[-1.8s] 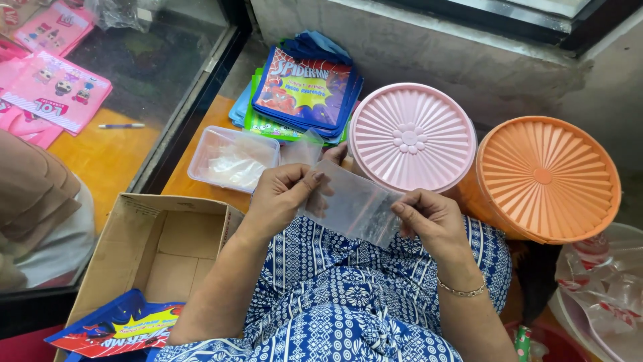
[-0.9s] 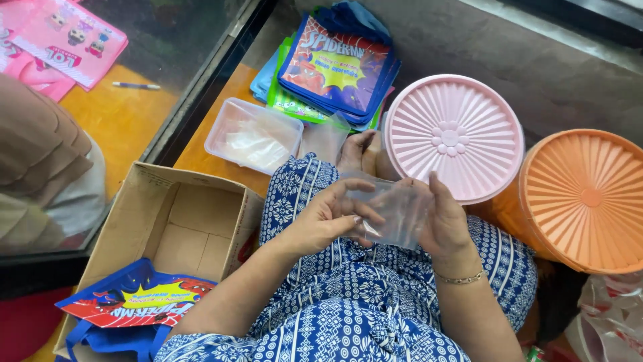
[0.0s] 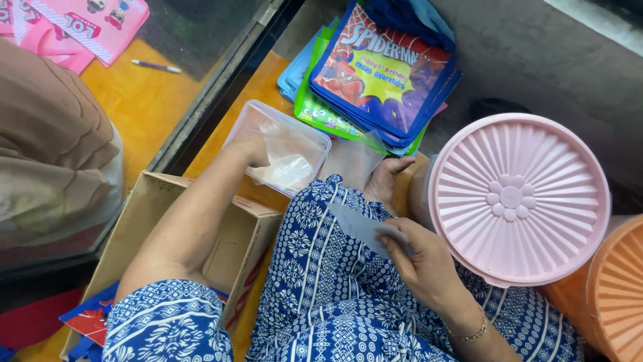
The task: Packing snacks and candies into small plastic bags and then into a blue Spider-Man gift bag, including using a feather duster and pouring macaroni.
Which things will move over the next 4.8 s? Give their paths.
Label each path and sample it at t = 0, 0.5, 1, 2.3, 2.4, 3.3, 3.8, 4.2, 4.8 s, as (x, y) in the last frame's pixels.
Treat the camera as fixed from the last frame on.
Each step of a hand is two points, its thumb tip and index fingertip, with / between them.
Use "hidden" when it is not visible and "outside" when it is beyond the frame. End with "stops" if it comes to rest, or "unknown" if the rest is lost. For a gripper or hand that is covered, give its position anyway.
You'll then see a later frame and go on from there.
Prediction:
small clear plastic bag: (368, 230) (360, 235) (360, 245) (367, 248) (369, 249) (368, 254) (371, 258) (374, 264) (370, 257)
left hand: (263, 164)/(258, 156) (251, 121)/(255, 119) (245, 112)/(248, 104) (241, 142)/(243, 143) (244, 151)/(244, 152) (253, 150)/(243, 148) (306, 151)/(300, 148) (288, 147)/(286, 147) (356, 133)/(357, 133)
right hand: (385, 243)/(374, 231) (379, 252)/(369, 243) (378, 258)/(370, 252) (380, 264)/(371, 257) (380, 265)/(371, 258) (380, 268)/(372, 259) (380, 274)/(373, 268) (383, 275)/(375, 271) (388, 270)/(380, 263)

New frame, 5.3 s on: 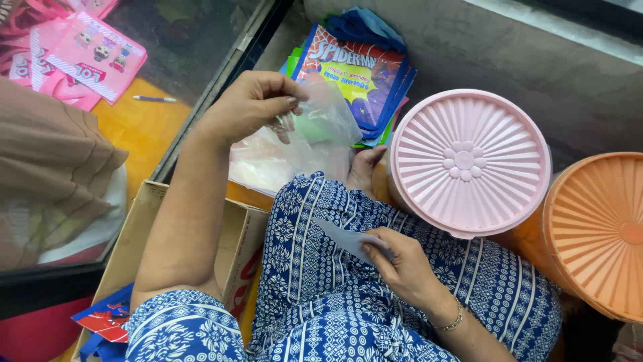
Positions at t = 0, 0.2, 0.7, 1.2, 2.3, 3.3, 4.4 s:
small clear plastic bag: (352, 241) (351, 240) (348, 240) (351, 234) (353, 231) (352, 239) (375, 277)
clear plastic zip bag: hidden hidden hidden hidden hidden (241, 114) (371, 230)
clear plastic zip bag: (306, 141) (297, 150) (307, 167) (323, 160) (330, 166) stops
small clear plastic bag: (330, 109) (347, 98) (368, 132) stops
left hand: (293, 106)/(303, 98) (283, 108)/(299, 88) (287, 142)/(307, 116) (324, 135)/(329, 125) (273, 147)/(274, 149) (233, 112)/(232, 93) (310, 150)/(328, 142)
right hand: (366, 250)/(357, 242) (366, 248)/(358, 240) (366, 250)/(358, 243) (369, 248)/(360, 241) (371, 247)/(362, 239) (368, 249)/(359, 243) (407, 234)/(392, 230)

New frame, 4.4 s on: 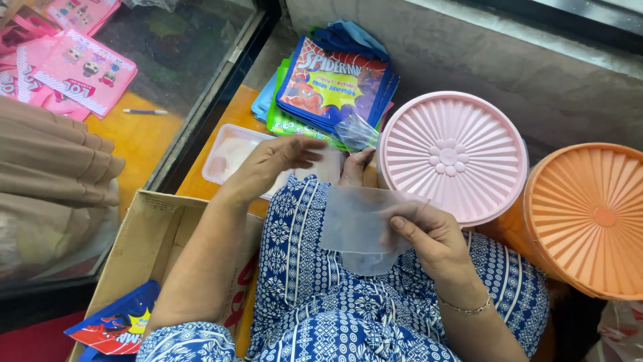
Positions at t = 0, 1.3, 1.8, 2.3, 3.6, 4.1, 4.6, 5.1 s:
small clear plastic bag: (370, 256) (311, 266) hidden hidden (338, 293) stops
clear plastic zip bag: (364, 219) (324, 193) (379, 255) (398, 252) (406, 272) (397, 279) (411, 263) (393, 274)
left hand: (303, 148)/(320, 140) (294, 210)/(301, 160) (353, 248)/(368, 233) (391, 263)/(395, 251) (413, 284)/(404, 235) (385, 273)/(378, 278) (386, 264)/(385, 268) (400, 286)/(405, 243)
right hand: (397, 220)/(384, 218) (322, 258)/(315, 236) (401, 228)/(403, 242) (413, 241)/(405, 254) (403, 282)/(409, 282) (428, 276)/(425, 278) (447, 261)/(440, 265) (389, 273)/(390, 270)

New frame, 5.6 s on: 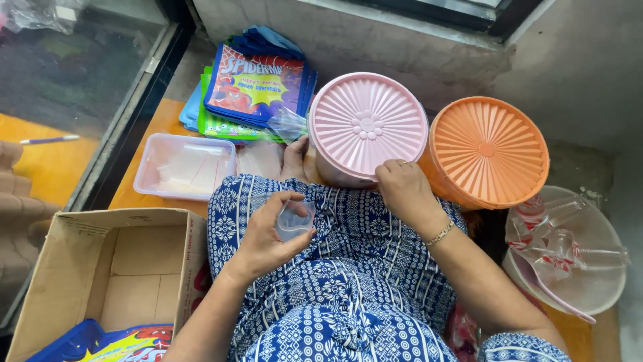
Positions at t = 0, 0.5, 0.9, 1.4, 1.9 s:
clear plastic zip bag: (294, 219) (296, 223) (258, 213) (212, 209) (202, 215)
round pink lid: (368, 126) (375, 118) (503, 96) (483, 162) (483, 162)
left hand: (315, 235)/(305, 199) (316, 238)/(308, 203) (276, 220)/(256, 180) (237, 210)/(209, 177) (223, 211)/(199, 180)
right hand: (382, 180)/(382, 177) (382, 172)/(386, 163) (492, 155)/(497, 158) (545, 230)/(552, 223) (494, 288)/(507, 280)

